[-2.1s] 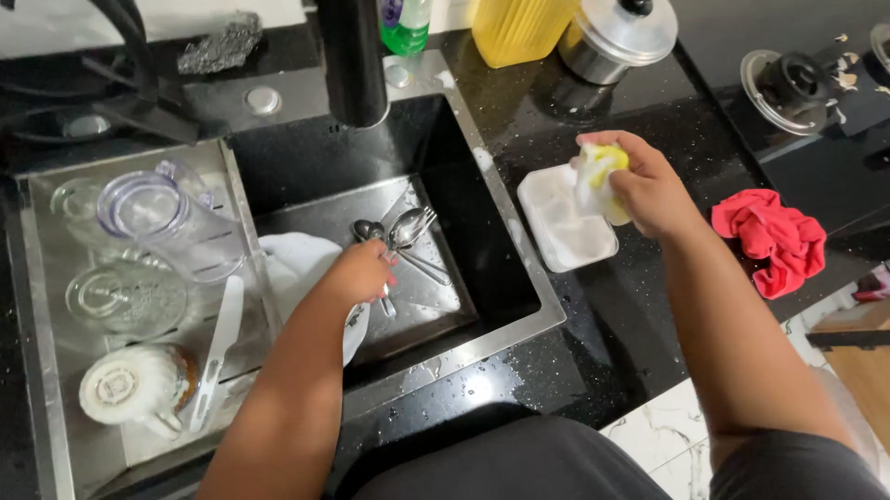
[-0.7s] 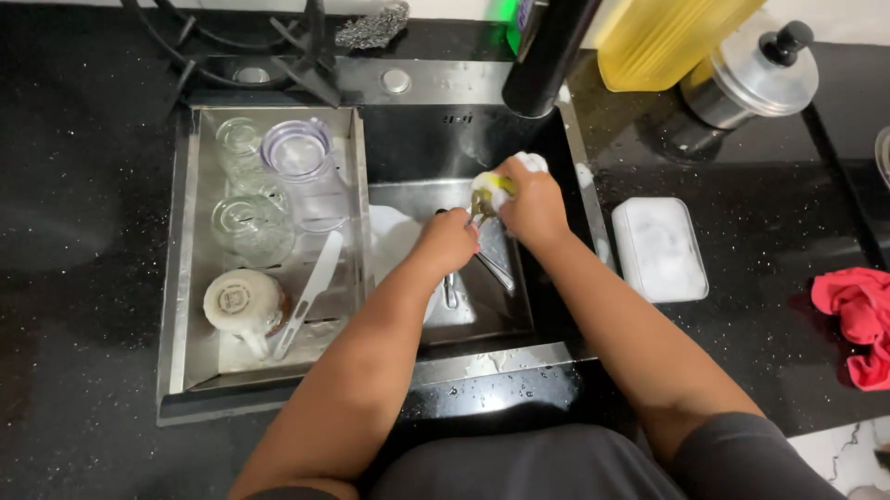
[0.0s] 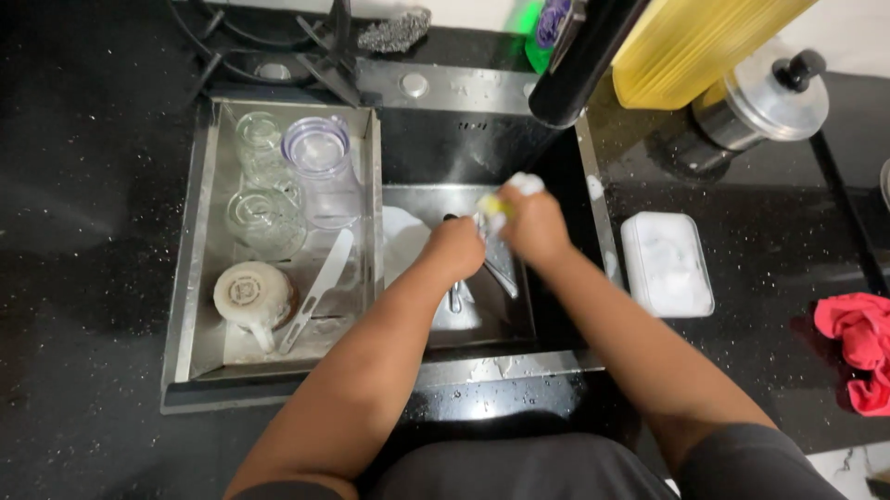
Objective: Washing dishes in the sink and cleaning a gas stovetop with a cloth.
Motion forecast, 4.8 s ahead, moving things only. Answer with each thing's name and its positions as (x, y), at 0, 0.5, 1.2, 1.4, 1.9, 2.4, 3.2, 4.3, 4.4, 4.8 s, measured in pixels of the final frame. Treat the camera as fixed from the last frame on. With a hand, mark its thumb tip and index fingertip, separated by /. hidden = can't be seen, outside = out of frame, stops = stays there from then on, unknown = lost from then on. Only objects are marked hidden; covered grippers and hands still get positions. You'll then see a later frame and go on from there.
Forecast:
yellow sponge: (498, 208) (514, 203) (555, 160) (559, 153) (562, 155) (500, 165) (531, 158) (513, 182) (513, 187) (518, 173)
metal fork and spoon pair: (480, 226) (481, 208) (486, 211) (485, 204) (487, 198) (492, 211) (485, 198) (489, 183) stops
left hand: (482, 232)/(473, 236) (474, 224)/(475, 233) (478, 224)/(469, 225) (475, 219)/(471, 223) (473, 204)/(468, 207) (487, 217)/(484, 214) (479, 209)/(475, 206) (486, 202)/(476, 209) (483, 201)/(475, 206) (489, 206)/(481, 216)
right hand: (497, 219)/(498, 199) (509, 207)/(513, 190) (553, 166)/(561, 155) (557, 150)/(570, 138) (559, 152)/(573, 140) (497, 173)/(489, 151) (539, 148)/(526, 134) (532, 145)/(507, 150) (523, 163)/(504, 165) (536, 140)/(514, 142)

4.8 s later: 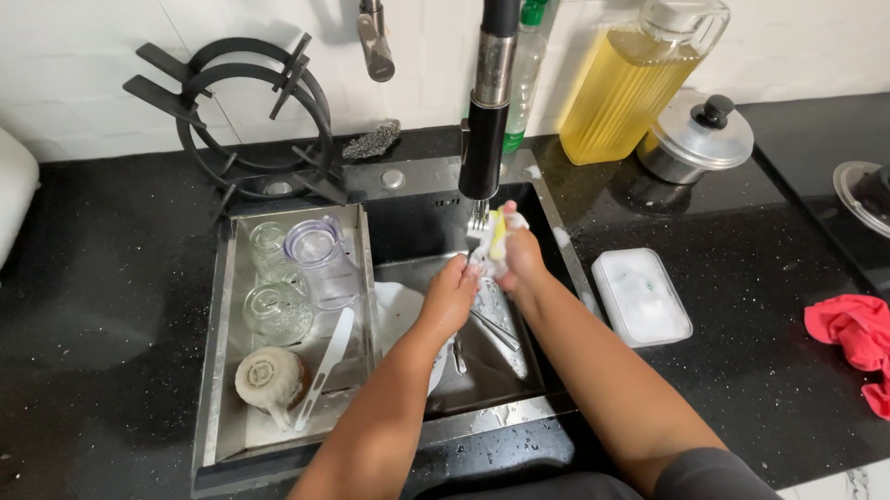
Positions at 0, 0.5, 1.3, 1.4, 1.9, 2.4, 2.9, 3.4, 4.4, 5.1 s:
yellow sponge: (498, 236) (471, 265) (525, 320) (598, 292) (612, 305) stops
metal fork and spoon pair: (474, 250) (450, 260) (451, 294) (437, 261) (466, 244) (470, 277) (476, 286) (477, 289) (467, 317) (472, 344)
left hand: (478, 267)/(474, 277) (455, 258)/(462, 254) (429, 252)/(440, 256) (436, 250)/(441, 252) (472, 252)/(476, 248) (474, 265)/(476, 255) (477, 273)/(482, 266) (480, 271)/(491, 270) (485, 280)/(494, 283) (485, 288)/(489, 280)
right hand: (508, 208)/(490, 213) (469, 268)/(467, 256) (531, 337)/(525, 329) (584, 326)/(575, 285) (669, 288)/(656, 211) (385, 26)/outside (396, 25)/(380, 24) (389, 25)/(374, 22) (442, 251)/(459, 260) (457, 261)/(465, 222)

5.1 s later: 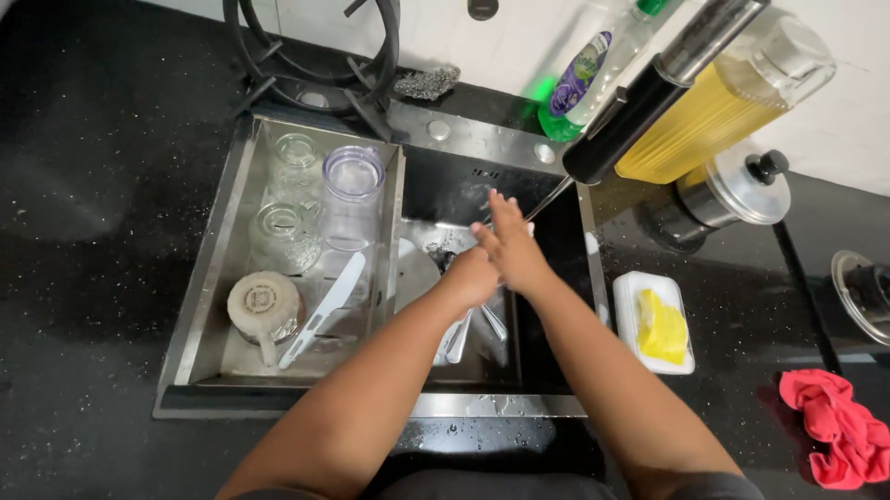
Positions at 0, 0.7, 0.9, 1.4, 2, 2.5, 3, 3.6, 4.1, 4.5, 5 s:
metal fork and spoon pair: (462, 319) (459, 308) (481, 269) (487, 275) (477, 289) (474, 280) (483, 247) (480, 258) (478, 265) (490, 243) (496, 228)
left hand: (498, 268)/(501, 262) (488, 257)/(487, 249) (489, 265)/(485, 258) (499, 247)/(502, 254) (492, 264)/(504, 259) (488, 257)/(498, 256) (476, 236)/(468, 238) (485, 248)/(486, 255) (490, 238)/(496, 256) (492, 240)/(499, 255) (492, 242)/(508, 243)
right hand: (476, 231)/(495, 194) (465, 226)/(493, 190) (481, 234)/(504, 195) (495, 209)/(469, 205) (488, 227)/(475, 218) (506, 208)/(473, 216) (496, 222)/(484, 230) (492, 216)/(480, 204) (492, 212)/(474, 214) (503, 207)/(489, 210) (489, 224)/(469, 226)

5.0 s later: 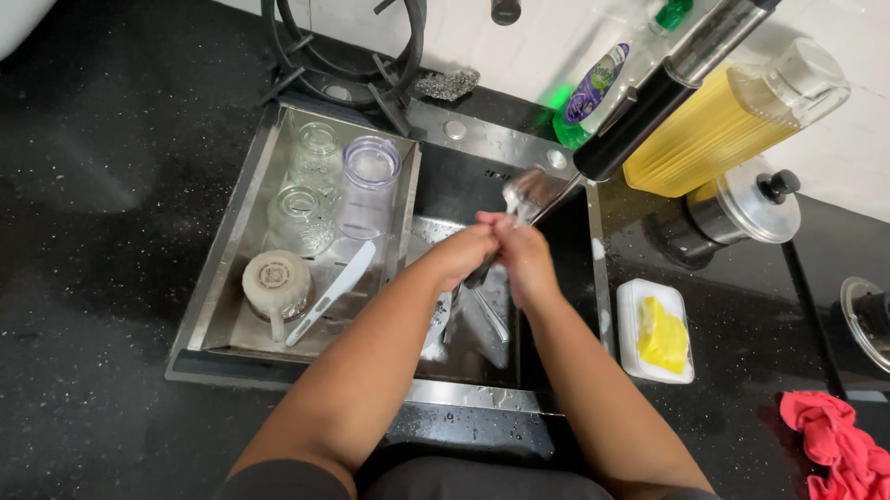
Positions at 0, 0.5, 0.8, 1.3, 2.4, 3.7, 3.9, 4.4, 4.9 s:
metal fork and spoon pair: (510, 222) (533, 212) (515, 222) (492, 258) (378, 159) (279, 317) stops
bunch of metal spoons: (471, 311) (471, 311) (471, 311) (471, 311) (471, 311) (471, 311) (442, 299) (457, 299) (472, 307)
left hand: (503, 238)/(519, 241) (508, 245)/(516, 254) (503, 228)/(513, 237) (502, 254)/(505, 269) (377, 170)/(365, 162) (417, 314)/(418, 307) (431, 300)/(430, 295) (438, 321)/(437, 317) (460, 310)/(443, 318)
right hand: (503, 220)/(483, 220) (548, 186)/(533, 184) (503, 217)/(485, 214) (511, 193)/(501, 193) (437, 342)/(431, 322) (455, 306)/(450, 304) (445, 317)/(457, 309) (457, 315)/(461, 310) (458, 294)/(458, 289)

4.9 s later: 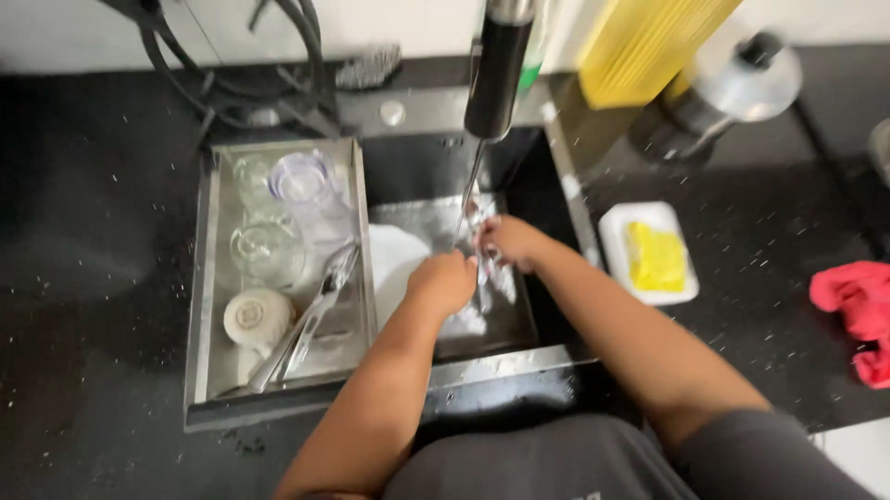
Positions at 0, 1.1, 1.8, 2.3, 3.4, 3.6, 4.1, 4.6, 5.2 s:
yellow sponge: (655, 257) (655, 257) (611, 260) (638, 227) (439, 202) (457, 199) (469, 198) (466, 221) (509, 193)
bunch of metal spoons: (480, 253) (382, 266) (450, 250) (446, 243) (389, 256) (412, 269) (406, 261) (388, 257) (387, 249)
left hand: (472, 259)/(461, 272) (445, 257)/(448, 249) (433, 241)/(445, 243) (442, 243)/(453, 244) (458, 254)/(457, 253) (457, 258)/(454, 259) (459, 257)/(456, 257) (459, 255)/(456, 252) (460, 247)/(458, 243)
right hand: (477, 244)/(476, 239) outside (601, 293)/(590, 224) (649, 227)/(622, 196) (443, 197)/(440, 189) (460, 186)/(469, 183) (479, 172)/(485, 180) (486, 186)/(483, 178) (526, 156)/(539, 148)

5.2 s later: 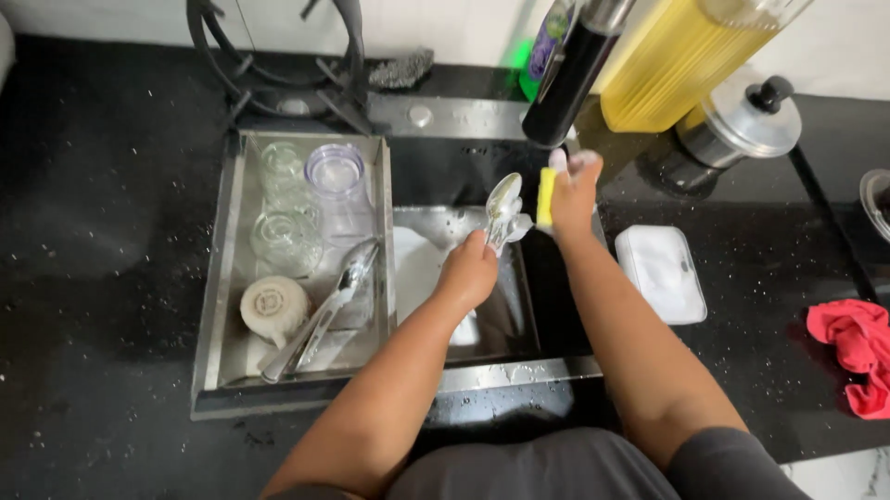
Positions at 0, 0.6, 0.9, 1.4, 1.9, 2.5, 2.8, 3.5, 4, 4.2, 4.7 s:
yellow sponge: (548, 194) (514, 188) (527, 176) (523, 187) (563, 161) (534, 186) (538, 198) (574, 173) (550, 198) (547, 217) (513, 226)
bunch of metal spoons: (499, 226) (485, 196) (488, 193) (488, 193) (498, 202) (505, 210) (509, 213) (513, 224) (514, 242) (515, 245) (495, 239)
left hand: (491, 247)/(485, 244) (489, 225)/(479, 215) (492, 224)/(483, 218) (491, 226)/(488, 220) (492, 226)/(490, 228) (498, 229)/(497, 238) (498, 233)/(493, 236) (495, 239)/(491, 243) (496, 251)/(491, 256) stops
right hand: (554, 162)/(568, 155) (506, 188)/(518, 157) (517, 178)/(504, 187) (514, 190)/(505, 189) (549, 169)/(547, 147) (526, 203)/(524, 178) (534, 215)/(529, 186) (572, 184)/(564, 141) (564, 209)/(517, 185) (563, 217)/(520, 198) (524, 246)/(492, 222)

